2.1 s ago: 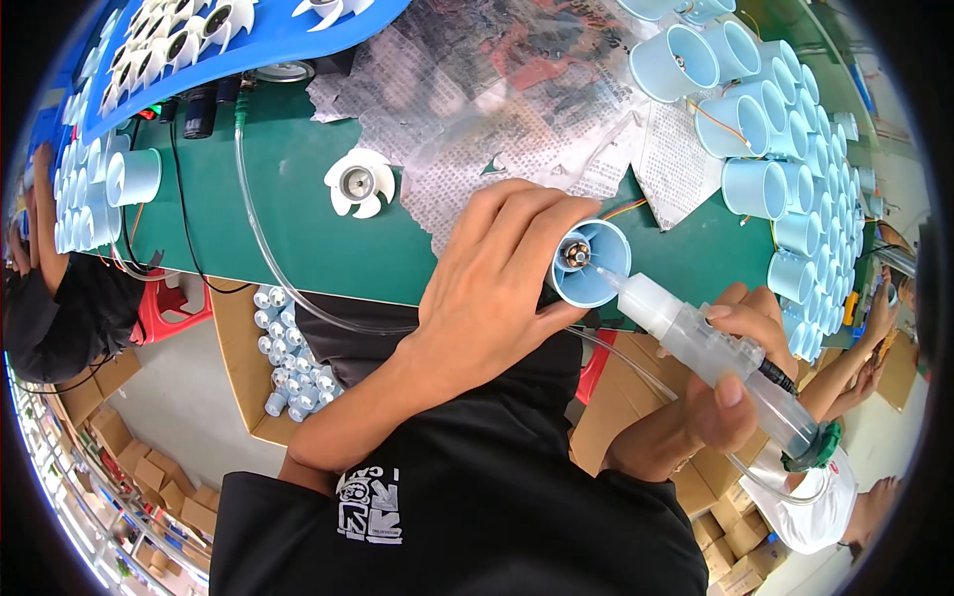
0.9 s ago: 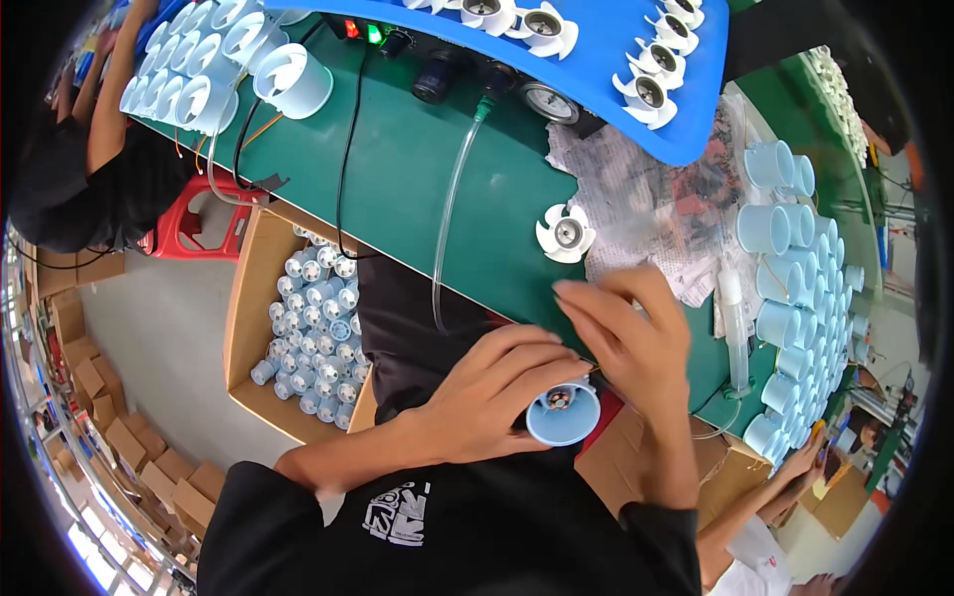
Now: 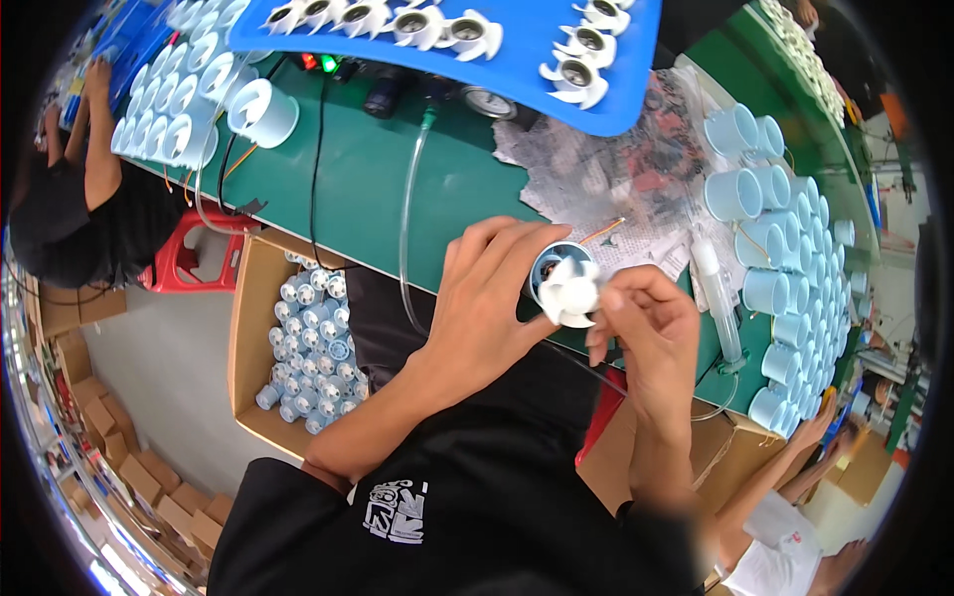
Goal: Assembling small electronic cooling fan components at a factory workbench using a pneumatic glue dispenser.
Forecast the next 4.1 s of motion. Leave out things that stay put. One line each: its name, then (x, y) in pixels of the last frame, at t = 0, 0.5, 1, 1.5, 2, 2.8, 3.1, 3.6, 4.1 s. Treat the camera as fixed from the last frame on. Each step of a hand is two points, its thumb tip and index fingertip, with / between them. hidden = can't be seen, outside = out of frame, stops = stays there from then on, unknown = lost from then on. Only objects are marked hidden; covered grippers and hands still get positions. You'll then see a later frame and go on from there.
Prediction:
clear glue dispenser syringe: (717, 298) (717, 298) (717, 298) (717, 298) (717, 298) (717, 298) (717, 298) (737, 339) (742, 360)
light blue fan housing: (560, 274) (555, 277) (584, 268) (324, 384) hidden hidden hidden hidden hidden
white fan impeller: (569, 294) (555, 276) (562, 276) (319, 385) hidden hidden hidden hidden hidden
light blue fan housing: (769, 410) (769, 410) hidden hidden hidden (758, 411) (689, 316) (715, 329) (652, 405)
left hand: (552, 310)/(561, 234) (558, 305)/(561, 233) (582, 294)/(577, 243) (343, 384)/(310, 376) (364, 386)/(344, 372) (412, 412)/(416, 398) (667, 326)/(710, 270) (707, 366)/(731, 299) (641, 429)/(683, 355)
right hand: (610, 292)/(605, 292) (605, 277)/(606, 267) (679, 305)/(670, 332) (685, 278)/(657, 309) (632, 308)/(609, 328) (743, 428)/(748, 434) (668, 367)/(687, 349) (712, 355)/(704, 319) (749, 378)/(738, 331)

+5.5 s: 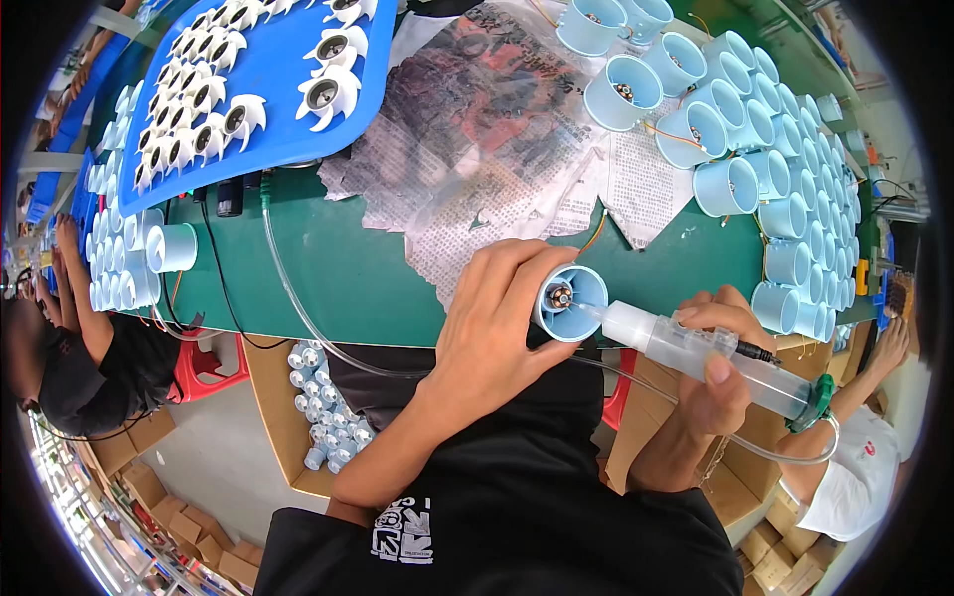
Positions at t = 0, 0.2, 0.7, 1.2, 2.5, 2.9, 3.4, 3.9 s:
clear glue dispenser syringe: (708, 355) (706, 344) (615, 201) stops
light blue fan housing: (569, 302) (557, 299) (512, 290) (524, 257) (506, 273) (507, 282) (519, 274) (414, 411)
white fan impeller: (243, 119) (243, 119) (243, 119) hidden (515, 285) (502, 282) (500, 281) hidden
left hand: (565, 330)/(567, 255) (561, 326)/(554, 250) (528, 321)/(495, 240) (537, 293)/(496, 225) (520, 307)/(491, 232) (515, 309)/(484, 235) (525, 307)/(495, 229) (443, 429)/(406, 420)
right hand: (719, 372)/(686, 311) (746, 351)/(724, 291) (686, 246)/(631, 257) (279, 124)/(253, 130) (560, 257)/(555, 262) (549, 265)/(554, 263) (521, 290)/(529, 275) (703, 211)/(688, 286)

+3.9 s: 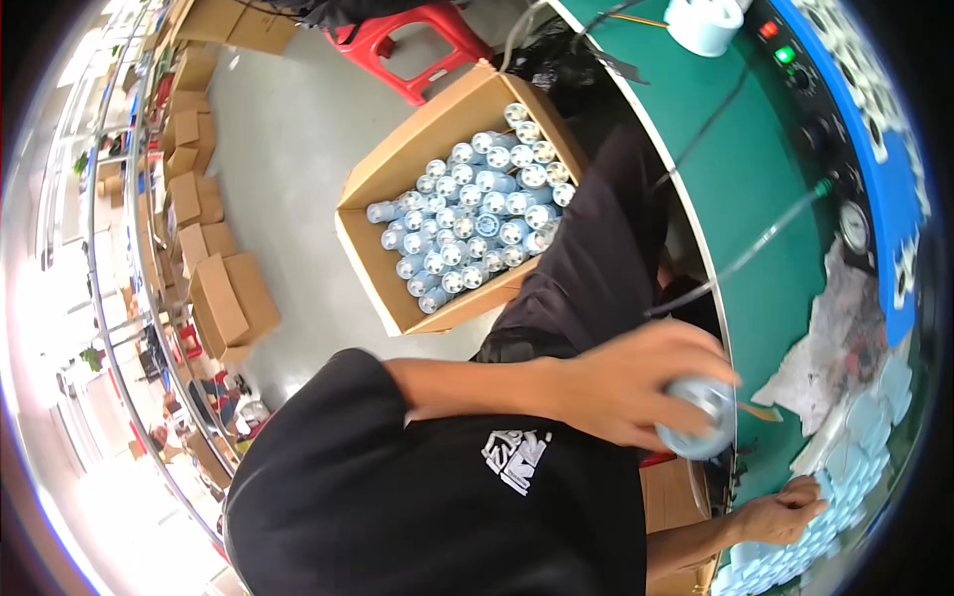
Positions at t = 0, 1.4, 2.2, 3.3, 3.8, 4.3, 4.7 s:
clear glue dispenser syringe: (819, 450) (819, 450) hidden (779, 539) (781, 538) (779, 539) (790, 511)
light blue fan housing: hidden (745, 558) (815, 486) (782, 438) stops
left hand: (679, 440)/(703, 426) (467, 225)/(467, 216) (784, 489)/(832, 461) (745, 432)/(810, 415) (747, 432)/(807, 418) unknown
right hand: (823, 507)/(782, 515) (725, 565)/(725, 570) (766, 500)/(779, 465) (765, 561)/(786, 517) (770, 552)/(790, 515) (770, 555)/(790, 515) (783, 532)/(783, 517)

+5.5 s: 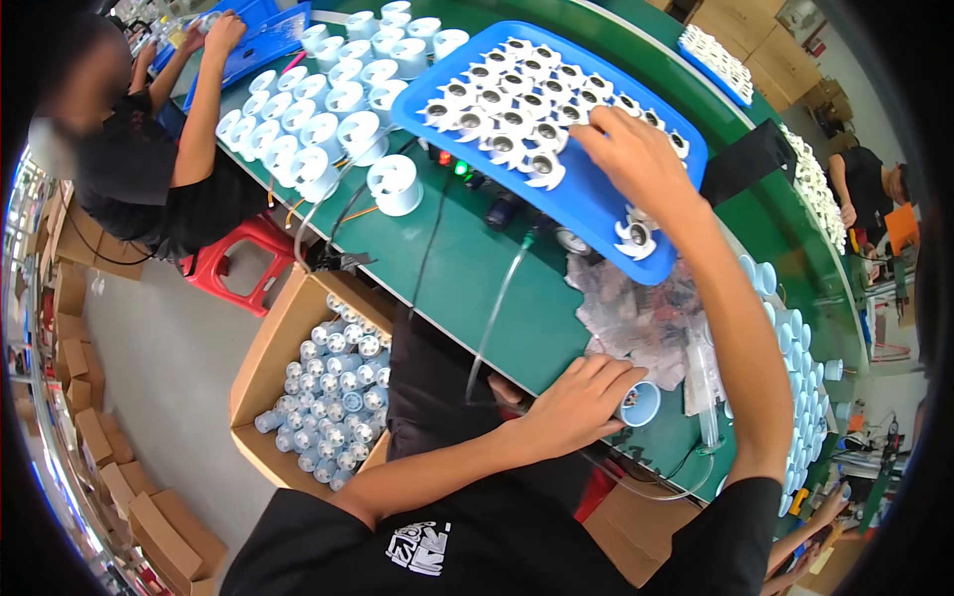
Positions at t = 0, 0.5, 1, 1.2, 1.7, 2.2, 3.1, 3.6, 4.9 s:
clear glue dispenser syringe: (702, 384) (702, 384) (702, 384) (702, 384) (702, 384) (702, 384) (702, 384) (702, 384) (708, 453)
light blue fan housing: (637, 402) (632, 397) (638, 403) (645, 403) (657, 404) (337, 411) hidden hidden hidden
white fan impeller: (590, 116) (675, 204) (638, 404) (641, 400) (444, 417) (335, 412) hidden hidden hidden
light blue fan housing: hidden hidden (731, 471) (731, 471) (731, 471) (731, 471) (731, 471) (732, 492) (684, 465)
left hand: (620, 422)/(643, 370) (612, 417)/(633, 368) (614, 422)/(640, 372) (619, 425)/(646, 374) (638, 428)/(653, 419) (353, 417)/(322, 400) (338, 426)/(332, 419) (354, 397)/(364, 395) (664, 490)/(695, 435)
right hand: (602, 150)/(592, 139) (689, 230)/(695, 228) (656, 402)/(665, 396) (673, 414)/(669, 410) (752, 388)/(729, 436) (715, 368)/(694, 410) (637, 391)/(635, 411) (728, 501)/(729, 508) (697, 452)/(696, 407)

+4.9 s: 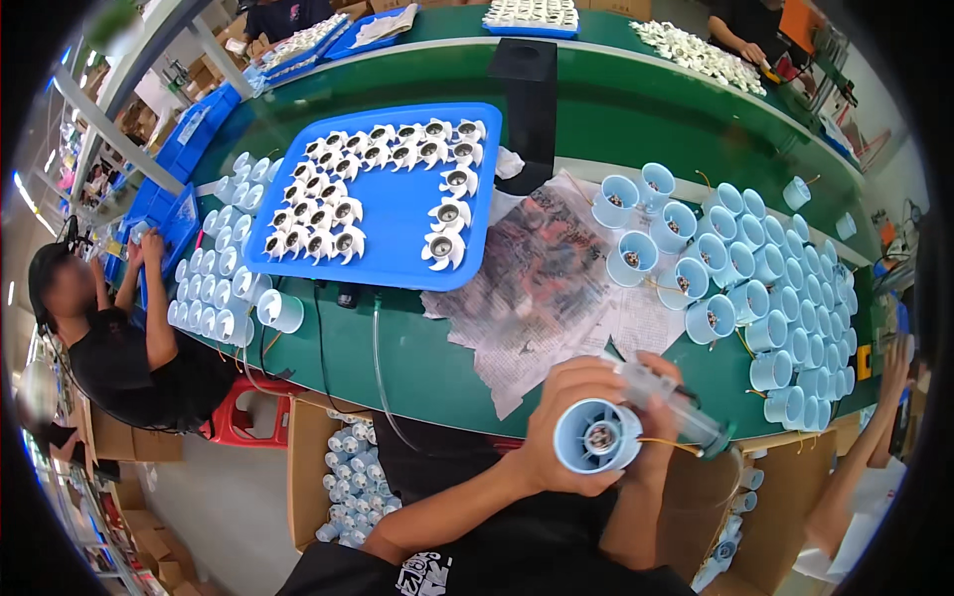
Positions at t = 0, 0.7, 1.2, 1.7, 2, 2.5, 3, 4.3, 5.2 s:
clear glue dispenser syringe: (666, 398) (682, 419) (683, 418) (683, 418) (703, 391) (645, 335) stops
light blue fan housing: (596, 437) (578, 382) (577, 382) (572, 380) (570, 379) (546, 384) (543, 389) (545, 379) (344, 499)
white fan impeller: (346, 243) (346, 243) (346, 243) (346, 243) (346, 243) (346, 243) (348, 233) (551, 379) (349, 499)
left hand: (623, 463)/(620, 391) (577, 408)/(578, 351) (577, 411)/(579, 352) unknown
right hand: (647, 405)/(638, 353) (672, 417)/(666, 384) (671, 420)/(672, 386) (668, 421)/(669, 383) (729, 386)/(712, 363) (623, 347)/(612, 337) (365, 244)/(358, 243) (578, 372)/(576, 367) (615, 326)/(623, 372)

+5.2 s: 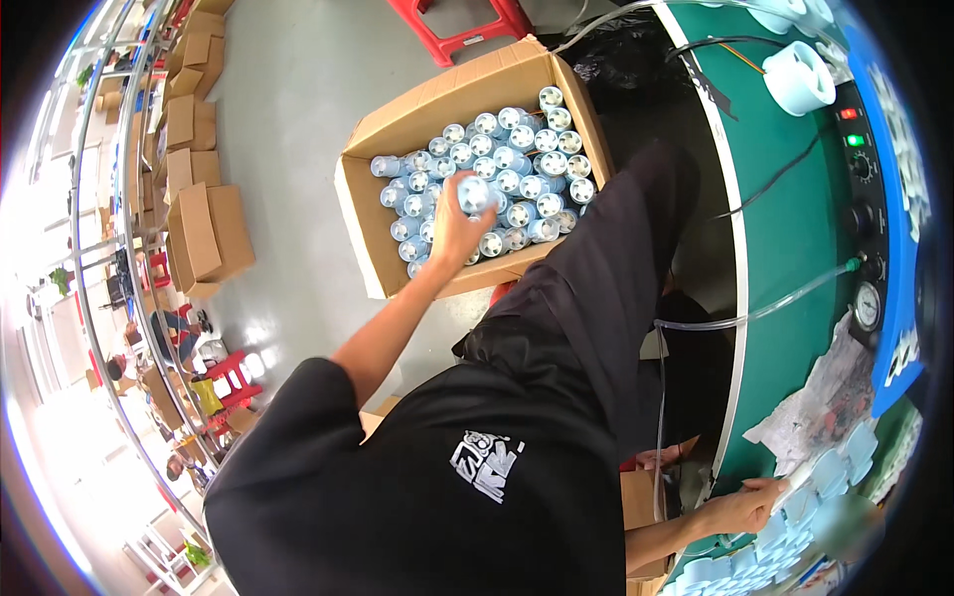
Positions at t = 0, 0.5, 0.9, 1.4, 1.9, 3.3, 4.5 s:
clear glue dispenser syringe: (769, 493) (769, 493) (769, 493) (769, 493) (769, 493) (761, 552) (755, 551)
light blue fan housing: (475, 195) (524, 228) hidden hidden hidden hidden hidden
light blue fan housing: (703, 576) (703, 576) (703, 576) (703, 576) (739, 513) (762, 478) (757, 468)
left hand: (494, 208)/(470, 174) (528, 250)/(526, 224) (508, 233)/(519, 218) (470, 186)/(476, 170) (693, 491)/(776, 472) (729, 467)/(785, 455) (724, 454)/(787, 446)
right hand: (787, 483)/(748, 491) (784, 488)/(746, 492) (769, 447)/(742, 453) (691, 583)/(690, 586) (712, 521)/(726, 529) (738, 593)/(770, 564) (737, 572)/(758, 535)

